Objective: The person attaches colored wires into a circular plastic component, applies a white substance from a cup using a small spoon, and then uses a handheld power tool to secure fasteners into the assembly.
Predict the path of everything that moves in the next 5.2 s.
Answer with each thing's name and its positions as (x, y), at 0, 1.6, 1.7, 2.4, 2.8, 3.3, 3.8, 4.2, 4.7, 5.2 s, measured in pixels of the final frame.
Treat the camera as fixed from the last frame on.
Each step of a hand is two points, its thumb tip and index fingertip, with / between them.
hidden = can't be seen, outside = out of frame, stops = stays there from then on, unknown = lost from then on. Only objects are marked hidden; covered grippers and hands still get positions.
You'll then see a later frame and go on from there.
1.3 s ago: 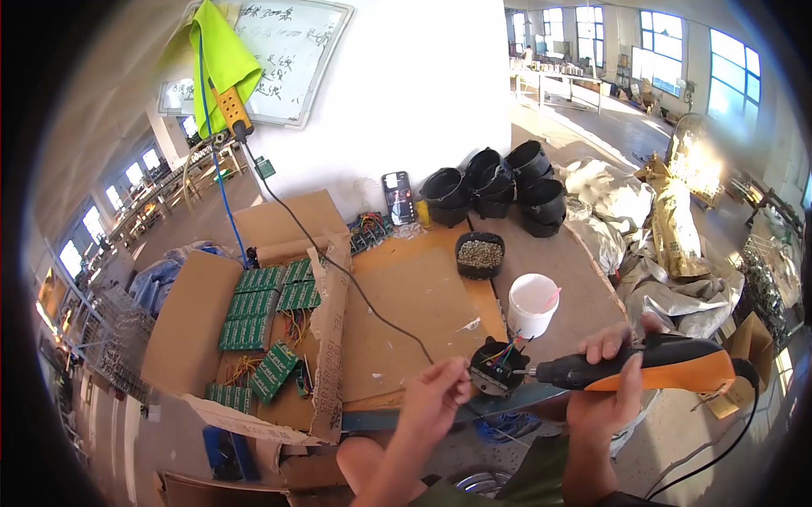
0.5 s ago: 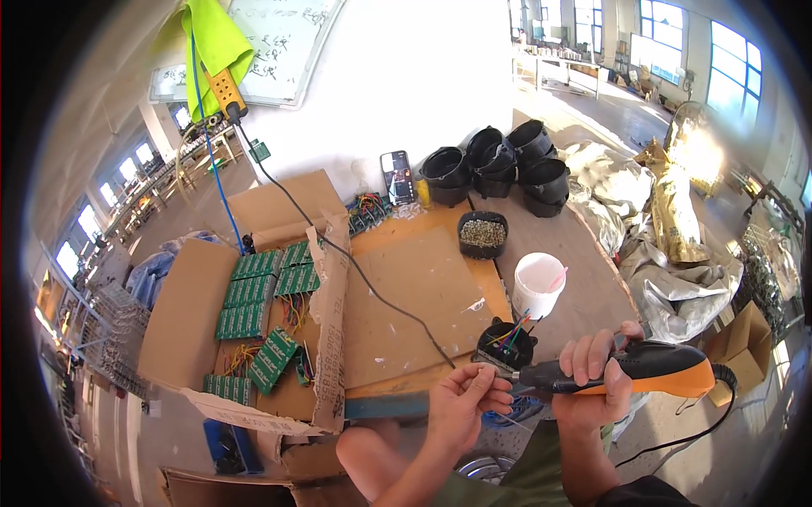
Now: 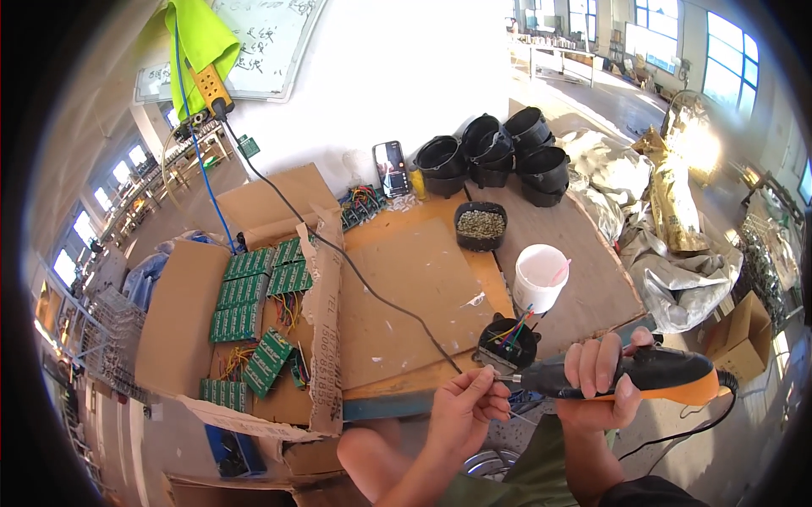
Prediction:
orange and black electric screwdriver: (628, 375) (595, 345) (595, 346) (586, 359) (582, 359) (574, 350) (571, 355) (568, 349) (609, 336) (607, 330)
left hand: (481, 372)/(494, 376) (508, 384)/(498, 327) (508, 384)/(498, 328) (507, 383)/(499, 331) (507, 382)/(498, 334) (505, 381)/(496, 338) (504, 382)/(496, 337) (505, 381)/(496, 337) (429, 325)/(433, 319) (472, 337)/(479, 345)
right hand: (629, 381)/(641, 331) (541, 348)/(559, 311) (541, 348)/(559, 312) (525, 362)/(536, 327) (526, 359)/(537, 325) (518, 349)/(523, 316) (516, 354)/(526, 327) (517, 355)/(522, 322) (559, 343)/(580, 303) (588, 333)/(604, 296)

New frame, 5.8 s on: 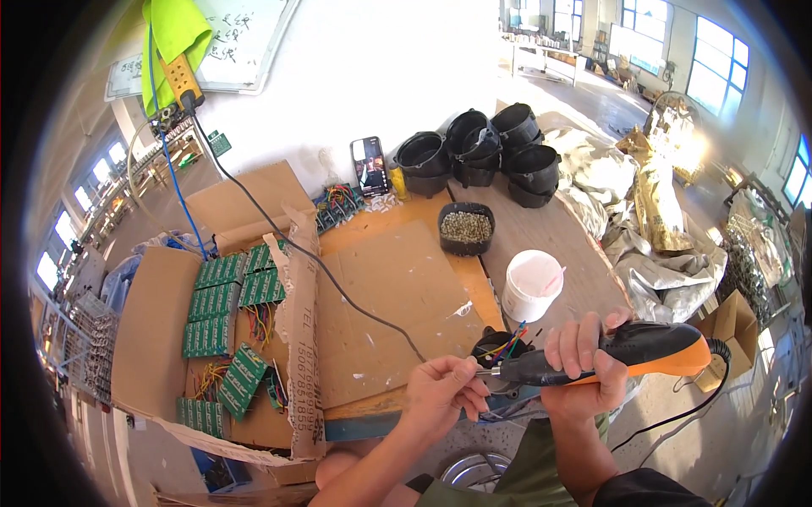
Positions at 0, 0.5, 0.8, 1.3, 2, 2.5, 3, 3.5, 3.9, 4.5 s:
orange and black electric screwdriver: (615, 354) (609, 359) (609, 353) (560, 353) (535, 333) (526, 319) (604, 354) (583, 353) (568, 347) (635, 459)
round black housing with colored wires: (502, 355) (502, 355) (499, 363) (485, 364) (479, 371) (483, 371) (498, 363) (497, 363) (499, 364) (456, 487)
left hand: (464, 360)/(476, 371) (468, 359)/(458, 336) (507, 405)/(465, 321) (509, 401)/(476, 331) (506, 397)/(486, 330) (502, 392)/(487, 347) (506, 389)/(480, 329) (503, 391)/(477, 331) (503, 389)/(479, 329) (437, 481)/(401, 421)
right hand: (602, 358)/(613, 322) (608, 360)/(619, 322) (544, 361)/(559, 325) (491, 362)/(500, 331) (476, 352)/(481, 326) (471, 344)/(481, 312) (534, 370)/(543, 333) (520, 368)/(529, 337) (513, 367)/(514, 341) (609, 477)/(628, 437)

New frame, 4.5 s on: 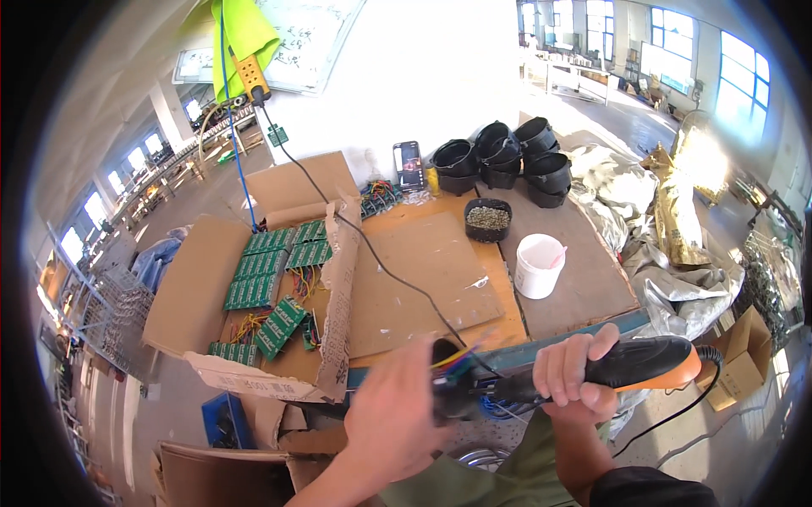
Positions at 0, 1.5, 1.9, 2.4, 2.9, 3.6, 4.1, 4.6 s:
orange and black electric screwdriver: (609, 369) (587, 308) stops
green circuit board with wires and metal bar: (310, 331) (304, 334) (289, 310) (503, 364) (514, 367) (516, 357) (507, 373) (522, 364)
left hand: (440, 414)/(415, 337) (297, 344)/(300, 309) (282, 317)/(279, 301) (483, 393)/(489, 381) (490, 353)/(488, 351) (485, 357)/(482, 349) (473, 335)/(467, 331) (494, 368)/(500, 359)
right hand: (589, 392)/(600, 348) (543, 354)/(543, 357) (507, 415)/(506, 408) (498, 341)/(474, 352) (513, 347)/(496, 353) (495, 358)/(488, 349) (490, 373)/(485, 354) (509, 364)/(515, 341)

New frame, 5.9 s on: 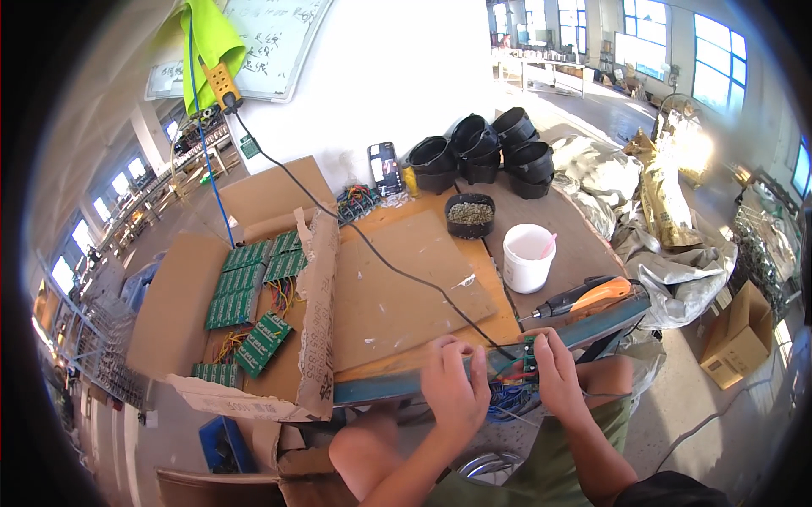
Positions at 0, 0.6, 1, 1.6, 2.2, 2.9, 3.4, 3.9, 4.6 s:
green circuit board with wires and metal bar: (528, 361) (527, 359) (530, 366) (506, 362) (512, 358) (498, 332) (504, 296) (493, 296) (482, 288)
small pink spoon: (548, 246) (548, 246) (548, 246) (550, 246) (547, 245) (531, 246) (521, 248) (544, 245) (550, 245)
left hand: (496, 353)/(475, 349) (562, 394)/(517, 318) (553, 394)/(520, 325) (517, 378)/(507, 337) (526, 374)/(508, 331) (519, 347)/(494, 306) (527, 310)/(508, 281) (523, 307)/(497, 287) (521, 303)/(492, 282)
right hand: (539, 337)/(523, 340) (526, 330)/(518, 339) (527, 336)/(525, 353) (556, 230)/(565, 231) (548, 232)/(556, 230) (547, 233)/(545, 235) (532, 240)/(526, 240) (572, 235)/(569, 239) (579, 242)/(572, 243)

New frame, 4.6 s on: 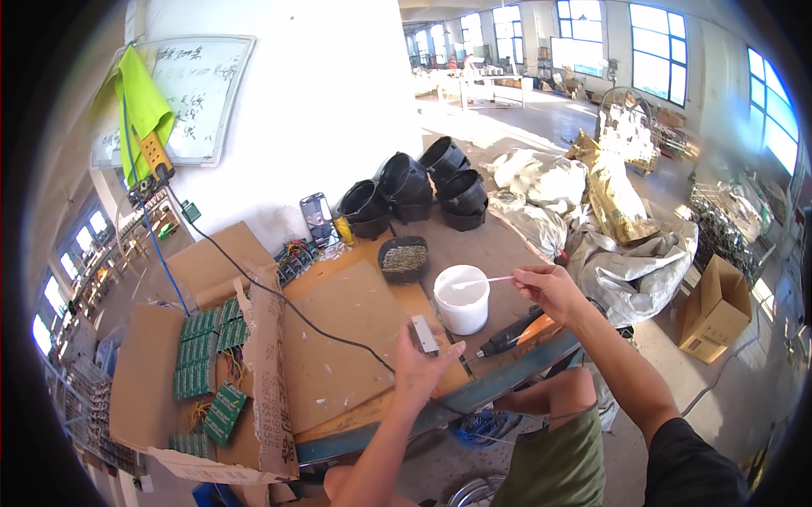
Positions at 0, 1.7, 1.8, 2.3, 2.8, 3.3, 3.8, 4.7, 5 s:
green circuit board with wires and metal bar: (422, 336) (416, 347) (416, 348) (415, 349) (418, 349) (426, 346) (429, 352) (432, 361) (430, 363)
small pink spoon: (490, 280) (491, 284) (491, 284) (492, 274) (492, 274) (489, 278) (465, 331) (470, 339) (470, 345)
left hand: (464, 346)/(433, 328) (455, 352)/(429, 339) (455, 353)/(430, 339) (454, 355)/(430, 341) (456, 356)/(432, 342) (471, 357)/(431, 332) (473, 366)/(431, 332) (474, 373)/(433, 337) (475, 374)/(433, 339)
right hand: (520, 272)/(514, 273) (516, 276)/(514, 281) (518, 275)/(516, 279) (523, 266)/(519, 272) (522, 266)/(519, 271) (524, 268)/(519, 277) (504, 313)/(496, 316) (506, 324)/(502, 322) (507, 326)/(502, 325)

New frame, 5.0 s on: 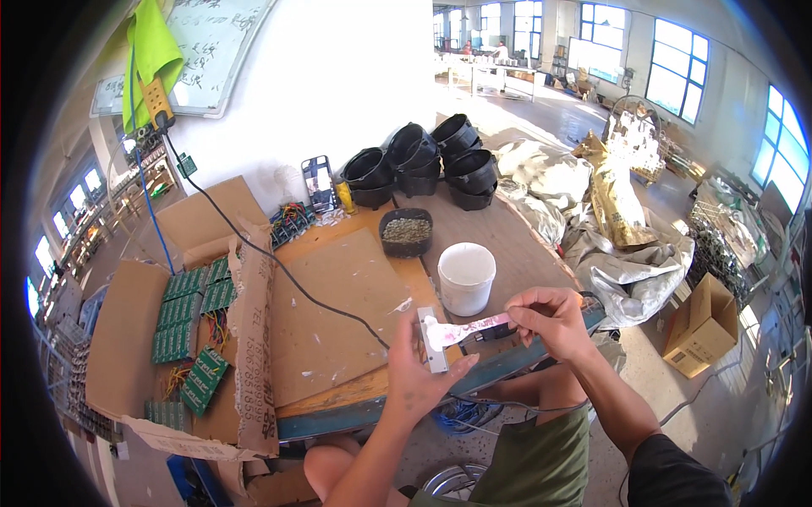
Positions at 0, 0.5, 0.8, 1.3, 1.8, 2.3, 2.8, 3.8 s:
small pink spoon: (476, 326) (480, 325) (479, 322) (483, 305) (482, 305) (483, 307) (477, 351) (496, 329)
left hand: (476, 358)/(436, 316) (480, 367)/(440, 318) (479, 366)/(442, 322) (482, 374)/(449, 320) (484, 378)/(455, 319) (484, 367)/(446, 320) (483, 371)/(431, 323) (486, 374)/(424, 317)
right hand: (514, 310)/(509, 308) (517, 310)/(508, 310) (519, 308)/(511, 307) (522, 293)/(515, 291) (517, 294)/(511, 293) (523, 298)/(516, 298) (512, 341)/(506, 339) (529, 327)/(518, 324)

